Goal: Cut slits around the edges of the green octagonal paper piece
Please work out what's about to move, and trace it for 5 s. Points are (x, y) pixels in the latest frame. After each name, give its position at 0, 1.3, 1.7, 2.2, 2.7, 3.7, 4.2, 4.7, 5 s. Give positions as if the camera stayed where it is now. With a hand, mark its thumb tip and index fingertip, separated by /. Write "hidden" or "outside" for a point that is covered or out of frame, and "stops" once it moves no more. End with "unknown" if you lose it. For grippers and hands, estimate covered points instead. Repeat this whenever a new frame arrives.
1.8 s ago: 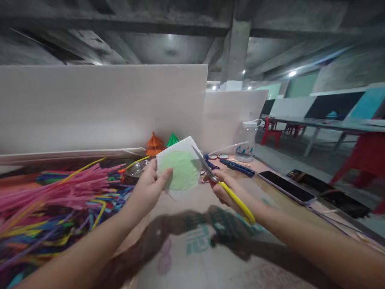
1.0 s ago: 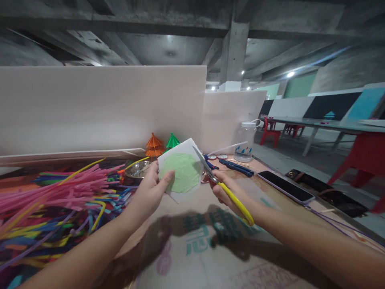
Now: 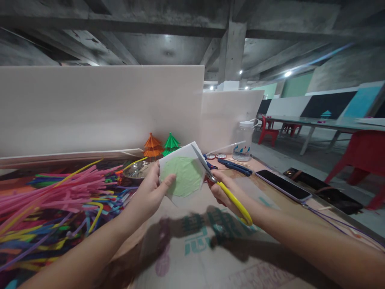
green and white octagonal paper piece: (183, 174) (181, 175) (185, 178) (186, 178) (178, 171) (160, 160) (166, 162) (169, 157) (171, 157)
scissors with yellow and red handles: (218, 184) hidden (219, 185) (219, 186) (222, 184) (220, 211) (220, 211) (219, 205) (219, 202)
left hand: (175, 173)/(174, 163) (173, 175)/(172, 161) (178, 177)/(178, 166) (179, 177)/(179, 164) (169, 169)/(171, 158) (152, 154)/(155, 148) (164, 163)/(162, 155) (166, 166)/(165, 153) (162, 159)/(166, 158)

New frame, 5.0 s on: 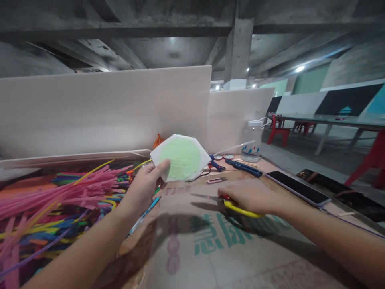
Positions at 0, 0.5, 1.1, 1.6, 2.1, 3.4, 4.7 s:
green and white octagonal paper piece: (180, 158) (184, 162) (189, 167) (190, 168) (192, 172) (194, 174) (184, 166)
scissors with yellow and red handles: (227, 204) (234, 182) (231, 185) (232, 185) (231, 187) (232, 186) (232, 184)
left hand: (172, 160)/(174, 159) (184, 171)/(180, 160) (189, 178)/(187, 170) (192, 179)/(188, 172) (191, 178)/(188, 172) (195, 182)/(191, 174) (183, 174)/(179, 165)
right hand: (228, 202)/(224, 200) (221, 185)/(219, 177) (218, 192)/(215, 179) (225, 186)/(215, 180) (222, 191)/(216, 183) (225, 187)/(216, 183) (221, 184)/(217, 182)

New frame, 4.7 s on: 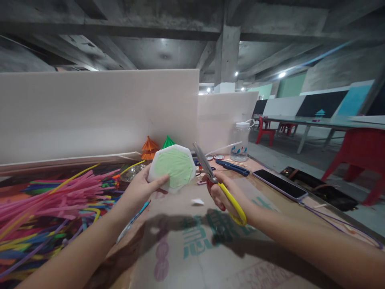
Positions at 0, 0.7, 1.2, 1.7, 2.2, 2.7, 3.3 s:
green and white octagonal paper piece: (173, 169) (186, 180) (174, 168) (177, 173) (177, 173) (177, 172) (181, 176)
scissors with yellow and red handles: (219, 184) (228, 178) (216, 190) (218, 189) stops
left hand: (171, 177)/(167, 167) (184, 186)/(183, 185) (176, 176)/(174, 171) (181, 182)/(181, 177) (181, 181)/(181, 177) (180, 181)/(181, 178) (185, 186)/(184, 181)
right hand: (207, 184)/(205, 182) (208, 182)/(209, 173) (205, 197)/(200, 185) (207, 196)/(201, 183) (206, 191)/(203, 183) (206, 190)/(203, 183) (209, 194)/(203, 182)

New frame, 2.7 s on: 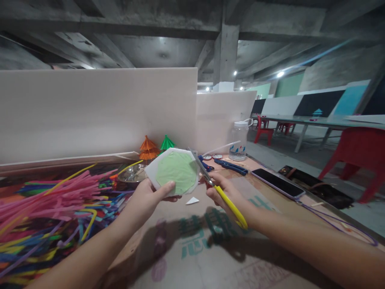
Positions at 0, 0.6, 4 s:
green and white octagonal paper piece: (174, 172) (178, 176) (158, 160)
scissors with yellow and red handles: (217, 188) (217, 188) (232, 186)
left hand: (177, 181)/(178, 178) (183, 186)/(181, 181) (149, 158)/(151, 153)
right hand: (203, 190)/(200, 183) (207, 194)/(201, 182) (193, 202)/(189, 203)

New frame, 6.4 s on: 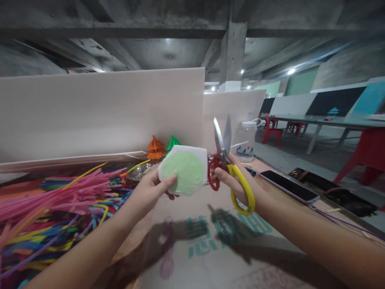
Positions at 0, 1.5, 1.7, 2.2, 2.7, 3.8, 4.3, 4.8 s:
green and white octagonal paper piece: (183, 170) (179, 168) (179, 168) (178, 168) (183, 174) (183, 174) (181, 171) (171, 167)
scissors with yellow and red handles: (229, 167) (221, 185) (221, 185) (220, 185) (219, 186) (217, 187) (217, 188) (216, 191)
left hand: (180, 177)/(179, 179) (177, 173)/(176, 168) (177, 172)/(176, 170) (176, 172)/(175, 167) (182, 180)/(179, 181) (178, 178)/(177, 175) (175, 177)/(174, 174) (165, 163)/(165, 158)
right hand: (213, 170)/(212, 160) (212, 188)/(204, 181) (211, 187)/(204, 181) (210, 185)/(204, 181) (211, 186)/(205, 184) (203, 192)/(201, 182) (203, 191)/(201, 184) (209, 192)/(201, 185)

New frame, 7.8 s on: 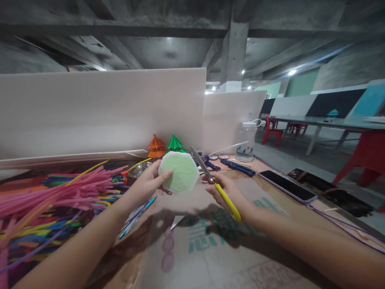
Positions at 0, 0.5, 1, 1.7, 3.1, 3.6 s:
green and white octagonal paper piece: (179, 172) (158, 191) (162, 193) (162, 193) (183, 200) (183, 192)
scissors with yellow and red handles: (215, 185) (228, 199) (228, 199) (229, 199) (247, 184) (251, 183)
left hand: (174, 172)/(173, 165) (158, 185)/(160, 182) (178, 223)/(180, 216) (180, 201)/(185, 187) (178, 189)/(175, 191) (180, 193)/(175, 191)
right hand: (201, 186)/(203, 181) (226, 198)/(221, 196) (183, 186)/(182, 185) (254, 210)/(252, 216) (227, 175)/(223, 171) (216, 183)/(210, 180)

